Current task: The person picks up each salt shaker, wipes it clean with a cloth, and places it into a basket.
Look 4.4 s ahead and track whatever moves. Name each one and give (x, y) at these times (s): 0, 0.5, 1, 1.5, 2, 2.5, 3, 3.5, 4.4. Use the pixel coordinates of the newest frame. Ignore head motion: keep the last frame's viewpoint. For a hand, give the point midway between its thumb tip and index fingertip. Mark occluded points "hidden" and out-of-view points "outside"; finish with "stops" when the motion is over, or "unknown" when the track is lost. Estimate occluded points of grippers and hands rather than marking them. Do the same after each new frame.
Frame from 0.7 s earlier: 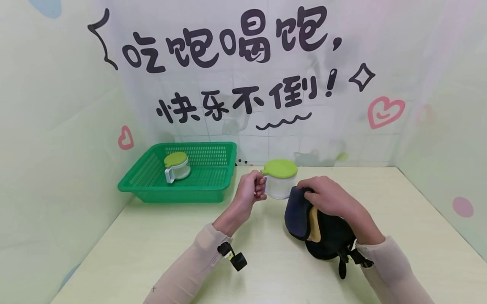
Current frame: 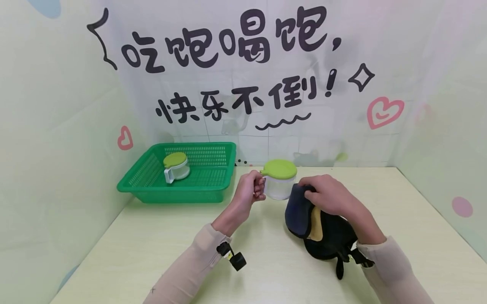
clear salt shaker with green lid: (279, 179) (281, 179) (281, 179) (282, 180) (284, 182) (285, 184) (286, 186) stops
right hand: (295, 189) (296, 189) (295, 190) (299, 187) (300, 183) (302, 181) (303, 180) (302, 180) (300, 186)

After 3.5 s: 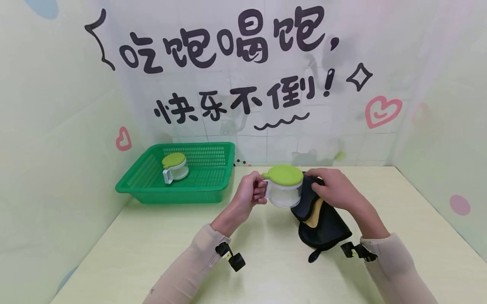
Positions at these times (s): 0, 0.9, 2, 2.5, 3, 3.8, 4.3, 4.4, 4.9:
clear salt shaker with green lid: (285, 186) (286, 189) (288, 194) (288, 197) (290, 202) (292, 208) (293, 212) stops
dark blue and yellow cloth: (317, 217) (318, 220) (317, 221) (315, 222) (313, 224) (314, 230) stops
left hand: (254, 184) (253, 185) (254, 186) (254, 187) (255, 188) (257, 191) stops
right hand: (301, 180) (299, 186) (297, 188) (294, 188) (291, 188) (287, 193) (284, 196) stops

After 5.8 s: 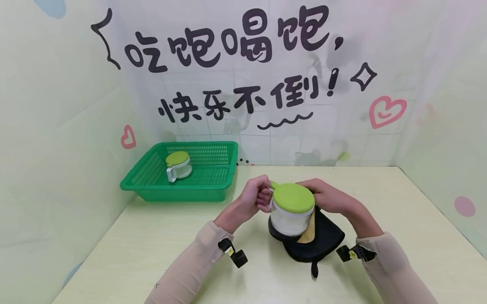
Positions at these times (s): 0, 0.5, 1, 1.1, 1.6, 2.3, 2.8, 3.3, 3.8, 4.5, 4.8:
clear salt shaker with green lid: (291, 209) (286, 201) (286, 200) (285, 198) (282, 193) (280, 190) (280, 189) (279, 188) stops
dark blue and yellow cloth: (314, 231) (317, 224) (316, 222) (317, 222) (320, 221) (320, 224) (322, 225) (323, 225) (323, 226) (319, 229) (316, 229)
left hand: (259, 189) (254, 185) (253, 185) (252, 184) (248, 182) (247, 180) stops
right hand: (285, 196) (293, 189) (292, 186) (293, 186) (296, 187) (297, 191) (298, 191) (298, 192) (297, 194) (293, 197) (291, 198)

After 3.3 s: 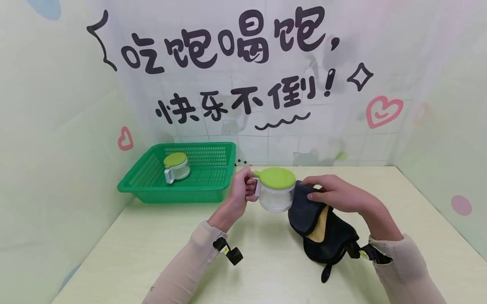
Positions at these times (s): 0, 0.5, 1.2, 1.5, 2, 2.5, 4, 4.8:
clear salt shaker with green lid: (276, 188) (275, 187) (274, 187) (273, 187) (274, 185) (275, 184) (277, 177) (258, 167)
dark blue and yellow cloth: (320, 225) (320, 226) (317, 229) (313, 230) (308, 231) (303, 232) (293, 232) (325, 210)
left hand: (243, 179) (243, 178) (242, 179) (242, 179) (242, 179) (245, 180) (251, 179) (229, 168)
right hand: (296, 192) (294, 194) (291, 198) (288, 198) (283, 200) (279, 201) (271, 199) (313, 177)

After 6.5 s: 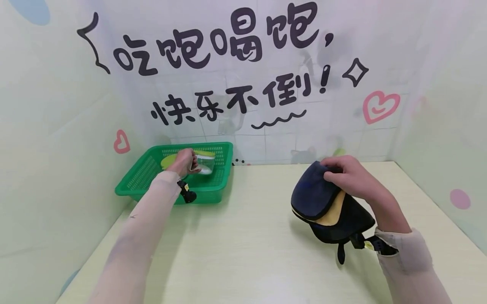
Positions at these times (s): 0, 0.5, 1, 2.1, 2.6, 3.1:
dark blue and yellow cloth: (330, 206) (328, 208) (331, 206) (338, 202) (340, 199) hidden
left hand: (187, 156) (188, 162) (187, 165) (180, 171) (174, 162) unknown
right hand: (312, 173) (309, 175) (313, 173) (324, 168) (332, 165) unknown

